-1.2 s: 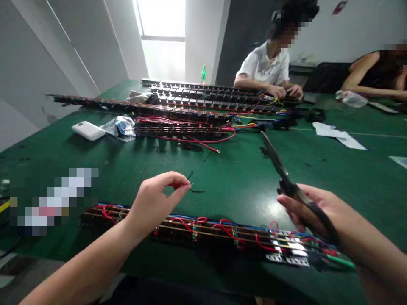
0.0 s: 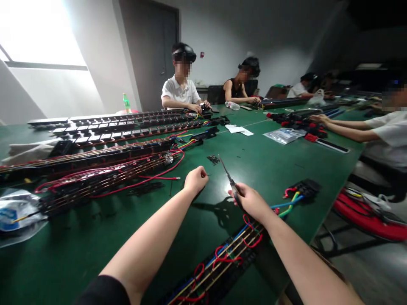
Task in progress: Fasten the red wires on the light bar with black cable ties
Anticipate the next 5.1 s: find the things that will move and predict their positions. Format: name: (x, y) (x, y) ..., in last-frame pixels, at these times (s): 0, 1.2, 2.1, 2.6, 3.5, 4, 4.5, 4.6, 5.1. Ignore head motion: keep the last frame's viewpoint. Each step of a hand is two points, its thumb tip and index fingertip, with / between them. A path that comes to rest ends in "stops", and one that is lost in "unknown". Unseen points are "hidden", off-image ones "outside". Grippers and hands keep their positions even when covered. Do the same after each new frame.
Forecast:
black-handled scissors: (234, 188) (240, 177) (241, 172) (238, 172) (229, 191) (218, 179) stops
black light bar with red wires: (226, 261) (226, 261) (226, 261) (226, 261) (181, 292) (165, 299) (167, 285) stops
black cable tie offcut: (178, 239) (178, 239) (178, 239) (178, 239) (178, 239) (175, 240) (210, 162) (214, 163) (210, 159)
right hand: (225, 191)/(225, 188) (238, 178)/(239, 181) (239, 175)/(239, 177) (239, 177)/(238, 179) (229, 196)/(227, 194) (175, 241)/(177, 238) (208, 164)/(208, 162) (212, 164)/(211, 161) (207, 160)/(205, 160)

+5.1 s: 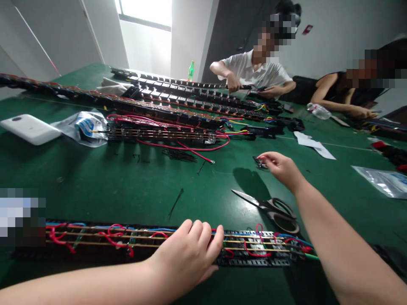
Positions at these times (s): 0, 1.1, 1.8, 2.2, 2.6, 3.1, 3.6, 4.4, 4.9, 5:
black light bar with red wires: (165, 243) (178, 211) (179, 192) (186, 190) (187, 190) (187, 192) (188, 190) (186, 188) stops
black cable tie: (176, 202) hidden (201, 229) (199, 225) (198, 228) (194, 228) (193, 230) (206, 211) stops
left hand: (218, 263)/(221, 226) (209, 229)/(213, 201) (202, 205)/(198, 176) (197, 193)/(197, 178) (185, 192)/(189, 174) (174, 191)/(175, 180) (175, 190)/(173, 180) (204, 211)/(202, 210) (202, 205)/(203, 208) (203, 206)/(203, 210)
right hand: (257, 160)/(253, 159) (255, 205)/(260, 208) (217, 218)/(211, 223) (211, 218)/(210, 224) (212, 219)/(210, 227) (210, 223)/(207, 230) (210, 223)/(206, 230) (219, 214)/(214, 215) (213, 206)/(210, 208) (213, 209)/(211, 209)

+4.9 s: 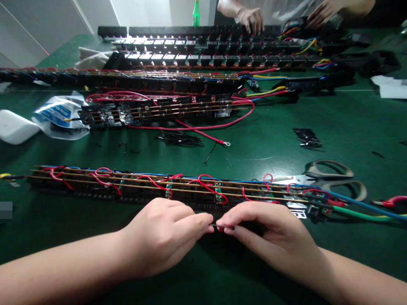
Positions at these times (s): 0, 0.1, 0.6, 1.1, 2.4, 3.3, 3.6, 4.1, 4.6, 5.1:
black cable tie: (214, 226) (214, 226) (217, 236) (216, 234) (218, 242) (220, 177) (221, 178) (220, 181) (218, 179) (216, 182)
left hand: (205, 224)/(209, 223) (207, 224)/(209, 225) (215, 246)/(195, 238) (206, 236)/(199, 228) (215, 242)/(198, 235) (216, 176)/(219, 179) (220, 175)/(224, 173) (209, 170)/(223, 178) (211, 172)/(224, 181) (211, 170)/(209, 181)
right hand: (226, 223)/(220, 226) (226, 227)/(221, 229) (234, 234)/(226, 242) (227, 238)/(218, 250) (235, 197)/(223, 200) (227, 188)/(216, 192) (225, 186)/(214, 192) (226, 186)/(220, 191) (223, 189)/(220, 194) (222, 190)/(217, 192)

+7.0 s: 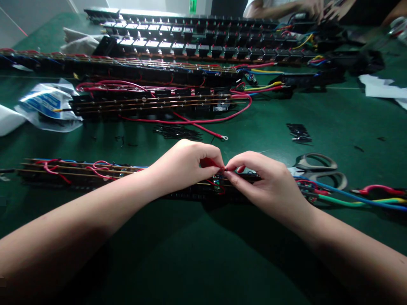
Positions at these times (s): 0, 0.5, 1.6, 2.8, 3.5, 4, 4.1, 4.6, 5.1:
black cable tie: (223, 169) (224, 169) (222, 172) (225, 169) (218, 165) (217, 164) (215, 163) (211, 161) (216, 159)
left hand: (216, 168)/(220, 170) (214, 169)/(222, 171) (215, 168)/(222, 172) (216, 172)/(219, 173) (217, 161)/(215, 162) (216, 161)/(215, 160) (213, 160)/(214, 159) (211, 156)/(213, 158) (215, 158)/(215, 158)
right hand: (228, 170)/(226, 173) (229, 170)/(227, 173) (227, 170)/(225, 175) (233, 164)/(235, 169) (228, 170)/(220, 171) (218, 182)/(215, 172) (217, 185)/(213, 173) (211, 182)/(211, 169) (212, 179)/(215, 169)

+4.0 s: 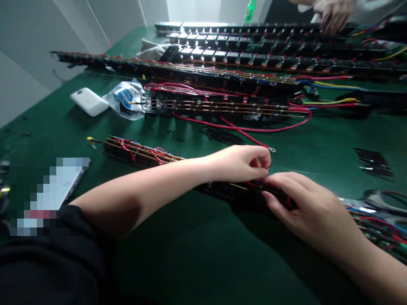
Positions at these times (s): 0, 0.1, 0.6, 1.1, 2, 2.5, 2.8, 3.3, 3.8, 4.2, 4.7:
black cable tie: (266, 176) (264, 175) (259, 172) (264, 171) hidden hidden hidden hidden hidden hidden hidden
left hand: (264, 173)/(263, 171) (261, 171)/(263, 171) (259, 167)/(261, 169) (263, 170)/(263, 170) (247, 147)/(245, 138) (227, 149)/(230, 137) (228, 156)/(230, 145) (228, 154)/(230, 143) (236, 162)/(259, 162) (233, 163)/(246, 163) (232, 155)/(244, 151)
right hand: (265, 194)/(262, 183) (262, 197)/(259, 184) (255, 193)/(256, 179) (257, 190)/(258, 180) (254, 189)/(260, 188) (254, 189)/(260, 188) (252, 188)/(257, 184) (253, 189)/(258, 185) (250, 190)/(254, 179) (249, 190)/(256, 182) (254, 191)/(258, 187)

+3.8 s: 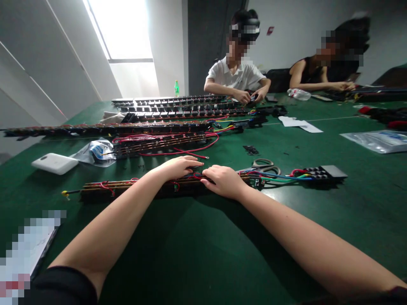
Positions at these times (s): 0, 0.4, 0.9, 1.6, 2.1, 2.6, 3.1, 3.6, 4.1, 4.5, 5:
black cable tie: hidden hidden (192, 169) (184, 154) (208, 166) (210, 168) (211, 172) (212, 163) (210, 168) (209, 173) (209, 173)
left hand: (191, 170)/(203, 166) (189, 172)/(197, 170) (187, 167)/(193, 162) (187, 146)/(181, 148) (204, 168)/(195, 169) (204, 174)/(202, 178) (212, 192)/(208, 194) (208, 184)/(205, 182) (208, 185)/(206, 183) (206, 188)/(209, 184) (206, 188)/(206, 188)
right hand: (202, 183)/(203, 176) (202, 183)/(204, 177) (202, 180)/(206, 179) (206, 199)/(205, 203) (215, 168)/(213, 168) (211, 166)/(214, 162) (208, 172)/(213, 168) (212, 156)/(217, 154) (208, 163)/(214, 161) (209, 170)/(210, 169) (208, 170)/(210, 169)

